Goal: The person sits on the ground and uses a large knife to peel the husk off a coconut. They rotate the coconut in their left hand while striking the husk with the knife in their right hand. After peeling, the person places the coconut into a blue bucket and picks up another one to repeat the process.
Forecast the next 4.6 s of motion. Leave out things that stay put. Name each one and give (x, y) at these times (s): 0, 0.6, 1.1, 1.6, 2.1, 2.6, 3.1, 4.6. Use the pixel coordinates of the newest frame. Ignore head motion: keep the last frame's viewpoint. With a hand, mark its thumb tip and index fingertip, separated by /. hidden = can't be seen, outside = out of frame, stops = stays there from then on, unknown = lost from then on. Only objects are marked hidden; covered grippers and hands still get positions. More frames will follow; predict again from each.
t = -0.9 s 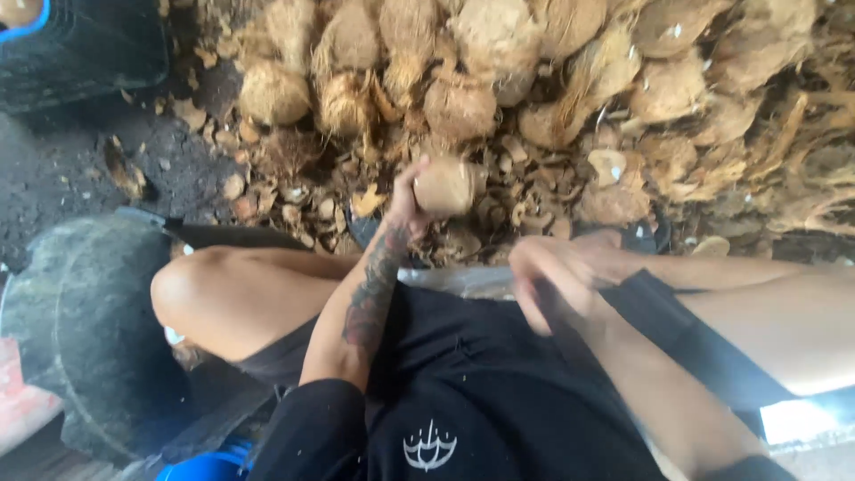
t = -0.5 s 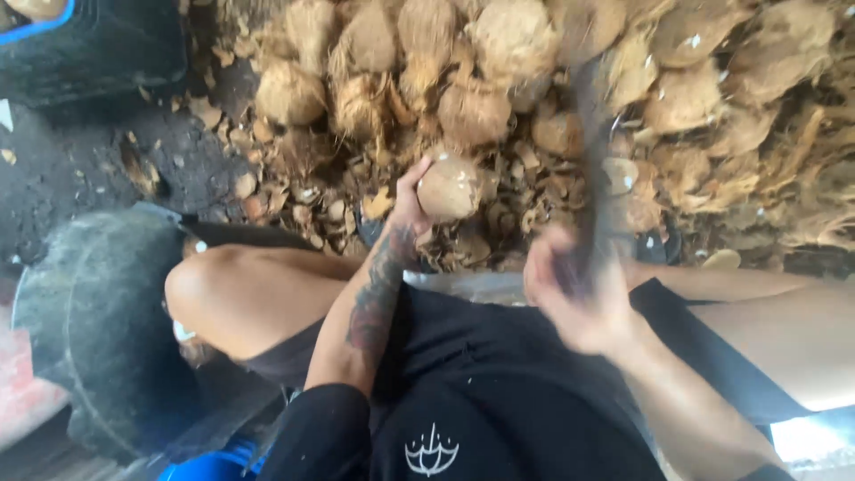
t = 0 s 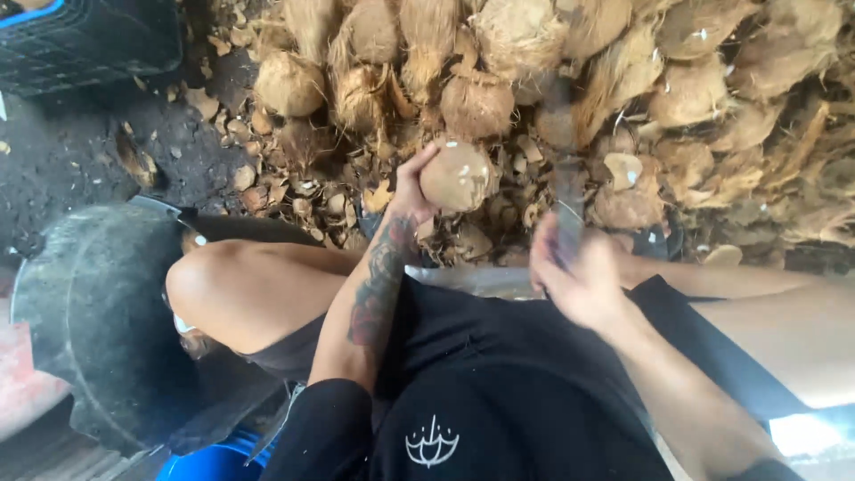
smooth brown coconut with white spots: (457, 178) (444, 166) (443, 169) (451, 164) (429, 171) (442, 173) (446, 171) (452, 170)
large knife: (566, 180) (612, 177) (552, 175) (488, 209) (754, 387) (517, 213) (492, 205) (527, 192)
left hand: (433, 138)/(454, 141) (414, 130)/(442, 130) (418, 128)/(448, 126) (418, 138)/(439, 137) (402, 144)/(430, 141) (417, 140)/(458, 132) (418, 148)/(442, 140) (430, 134)/(458, 126)
right hand: (530, 258)/(534, 267) (541, 266)/(546, 269) (528, 254)/(533, 280) (506, 271)/(510, 260) (550, 318)/(560, 316) (510, 296)/(520, 300) (494, 257)/(494, 247) (522, 235)/(525, 244)

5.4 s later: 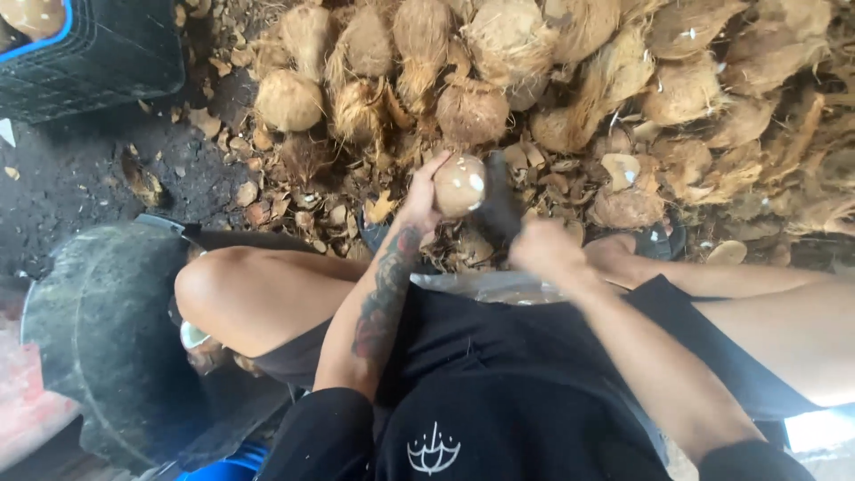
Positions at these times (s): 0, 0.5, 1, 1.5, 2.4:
large knife: (500, 203) (502, 242) (488, 223) (484, 228) (475, 249)
left hand: (449, 152)/(461, 159) (442, 151)/(461, 161) (429, 148)/(455, 153) (426, 156)/(448, 159) (437, 157)/(458, 164)
right hand: (517, 249)/(526, 242) (521, 272)/(527, 262) (513, 264)/(523, 262) (513, 280)/(518, 267) (507, 299)/(513, 264)

